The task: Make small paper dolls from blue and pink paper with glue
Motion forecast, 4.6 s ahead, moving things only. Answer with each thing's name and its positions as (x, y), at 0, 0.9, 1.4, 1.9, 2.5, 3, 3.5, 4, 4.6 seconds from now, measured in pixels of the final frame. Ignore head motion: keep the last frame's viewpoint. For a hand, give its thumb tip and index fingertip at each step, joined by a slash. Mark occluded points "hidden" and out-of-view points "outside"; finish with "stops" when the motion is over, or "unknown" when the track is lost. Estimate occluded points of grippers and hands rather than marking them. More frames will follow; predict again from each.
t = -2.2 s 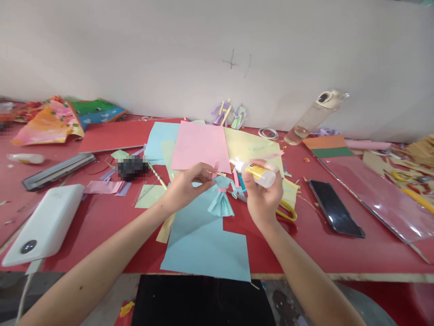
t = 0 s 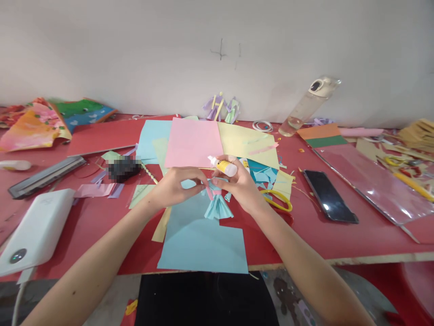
left hand: (205, 185)/(210, 189) (201, 188)/(207, 192) (206, 183)/(205, 184) (207, 180)/(206, 182) (205, 179)/(206, 181) (205, 179)/(208, 181) (204, 180)/(206, 181) (205, 180)/(207, 180) (207, 177)/(208, 177)

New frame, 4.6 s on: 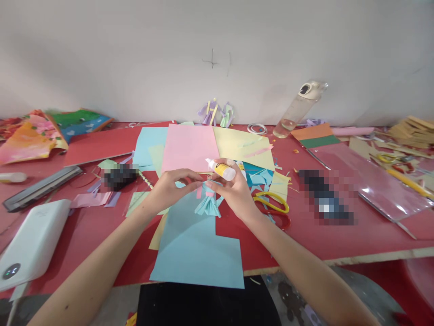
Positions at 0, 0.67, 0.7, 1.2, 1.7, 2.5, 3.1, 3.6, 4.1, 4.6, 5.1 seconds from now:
white glue bottle with yellow label: (224, 170) (222, 172) (222, 172) (223, 171) (223, 171) (230, 166) (225, 168) (224, 167) (224, 169) (231, 180) (224, 184)
blue and pink paper doll: (208, 198) (209, 199) (210, 199) (209, 197) (209, 198) (207, 193) (209, 197) (199, 181) (194, 166) (192, 165) (190, 164)
left hand: (202, 182)/(204, 182) (201, 184)/(204, 183) (201, 185)/(204, 183) (203, 186)/(203, 182) (201, 185)/(203, 184) (197, 185)/(211, 181) (198, 188)/(217, 185) (203, 184)/(206, 176) (198, 172)/(198, 174) (195, 170)/(196, 174) (195, 169)/(195, 172)
right hand: (206, 182)/(215, 164) (204, 183)/(213, 165) (204, 184)/(213, 165) (205, 183)/(215, 165) (205, 184)/(214, 165) (217, 174)/(227, 158) (215, 177)/(221, 160) (220, 164)/(217, 162) (211, 176)/(217, 160) (217, 183)/(219, 175) (211, 184)/(214, 175)

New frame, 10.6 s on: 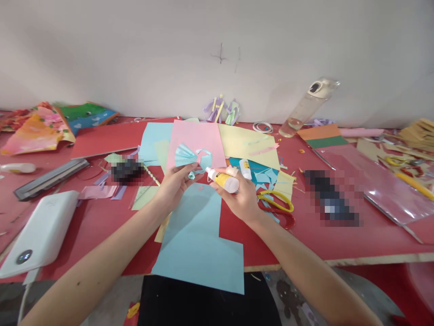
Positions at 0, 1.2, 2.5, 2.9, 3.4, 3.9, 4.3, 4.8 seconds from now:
white glue bottle with yellow label: (225, 181) (221, 182) (235, 165) (233, 167) (234, 166) (241, 162) (246, 161) (247, 162)
blue and pink paper doll: (194, 158) (194, 158) (201, 163) (204, 164) (205, 164) (204, 165) (217, 186) (218, 188)
left hand: (198, 164)/(199, 167) (198, 164)/(198, 166) (205, 168)/(204, 171) (208, 170)/(208, 172) (209, 170)/(208, 171) (208, 172)/(207, 169) (205, 184)/(221, 183) (201, 172)/(209, 170)
right hand: (212, 184)/(213, 173) (211, 185)/(212, 173) (214, 178)/(230, 157) (215, 177)/(227, 157) (215, 177)/(226, 158) (224, 169)/(235, 153) (231, 164)/(239, 151) (225, 170)/(239, 152)

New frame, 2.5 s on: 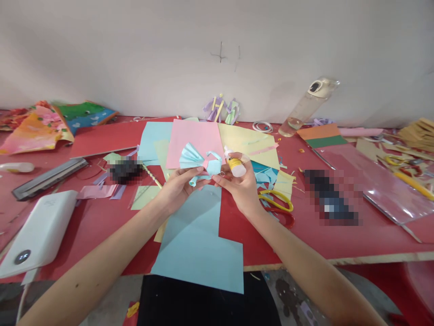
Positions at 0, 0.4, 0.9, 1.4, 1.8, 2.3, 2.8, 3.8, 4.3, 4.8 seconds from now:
white glue bottle with yellow label: (235, 165) (234, 166) (236, 165) (243, 161) (251, 159) (253, 161) (250, 165) (247, 164) (241, 164) (223, 171)
blue and pink paper doll: (201, 162) (204, 163) (204, 164) (204, 165) (216, 186) (218, 188) (214, 192) (212, 191) (206, 189) (180, 175)
left hand: (204, 167)/(203, 171) (208, 169)/(208, 171) (208, 170)/(208, 171) (208, 171)/(207, 169) (205, 183)/(221, 182) (201, 172)/(209, 170) (209, 175)/(208, 172) (209, 174)/(207, 175) (205, 170)/(203, 169) (182, 154)/(177, 152)
right hand: (213, 178)/(229, 157) (215, 177)/(227, 157) (214, 177)/(226, 157) (224, 169)/(235, 152) (231, 163)/(239, 151) (224, 169)/(239, 151) (219, 173)/(231, 157) (220, 173)/(232, 157) (224, 168)/(222, 163) (222, 182)/(212, 180)

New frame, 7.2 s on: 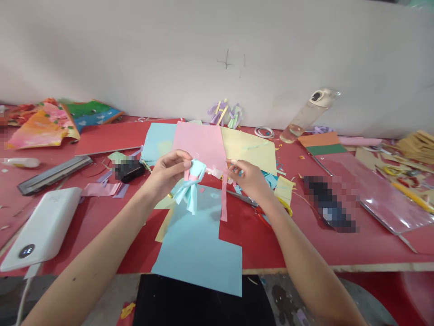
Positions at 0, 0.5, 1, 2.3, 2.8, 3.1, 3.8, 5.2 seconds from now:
blue and pink paper doll: (189, 184) (197, 187) (203, 186) (201, 190) (188, 203) (187, 206) (187, 206) hidden
long pink paper strip: (224, 194) (222, 213) stops
pink paper sheet: (199, 146) (199, 146) (199, 146) (199, 146) (199, 146) (193, 146) (205, 171) (205, 172)
left hand: (194, 164)/(190, 164) (198, 166)/(195, 167) (203, 171)/(201, 172) (203, 171)/(201, 173) (198, 178)/(197, 183) (178, 162)/(180, 164) (183, 168)/(183, 173) (206, 208)/(209, 208)
right hand: (226, 170)/(224, 165) (233, 174)/(231, 172) (227, 171)/(224, 165) (272, 214)/(266, 205) (240, 180)/(237, 179) (216, 166)/(215, 161) (209, 207)/(208, 196) unknown

